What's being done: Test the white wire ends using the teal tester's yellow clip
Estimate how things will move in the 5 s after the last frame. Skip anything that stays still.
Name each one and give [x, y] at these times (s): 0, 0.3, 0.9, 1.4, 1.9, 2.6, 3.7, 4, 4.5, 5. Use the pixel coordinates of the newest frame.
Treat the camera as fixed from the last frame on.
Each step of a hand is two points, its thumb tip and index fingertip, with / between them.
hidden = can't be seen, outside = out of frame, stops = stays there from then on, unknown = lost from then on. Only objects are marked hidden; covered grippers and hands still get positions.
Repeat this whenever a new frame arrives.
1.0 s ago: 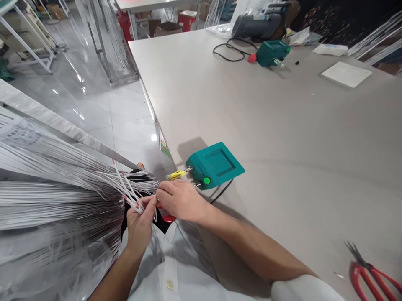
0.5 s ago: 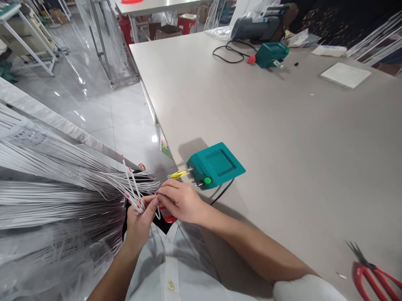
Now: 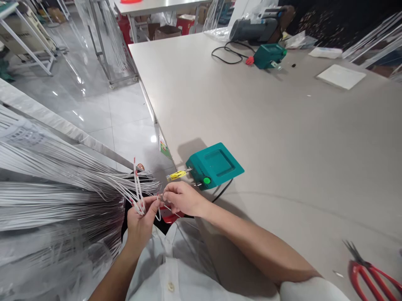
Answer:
bunch of white wires with red tips: [140, 199] [140, 198] [140, 195] [145, 187] [149, 185] [152, 184] [142, 194] [143, 197] [139, 198] [136, 198]
left hand: [159, 201]/[159, 197] [160, 201]/[160, 197] [159, 196]/[156, 186] [164, 186]/[160, 175] [167, 183]/[163, 173] [170, 185]/[166, 173] [163, 195]/[160, 193] [162, 197]/[162, 200] [150, 192]/[161, 194] [155, 194]/[157, 192]
right hand: [166, 194]/[163, 201] [162, 195]/[158, 194] [176, 192]/[176, 192] [184, 173]/[178, 170] [184, 172]/[184, 175] [181, 181]/[178, 168] [162, 192]/[157, 192] [161, 195]/[155, 191] [162, 190]/[163, 197] [160, 199]/[159, 204]

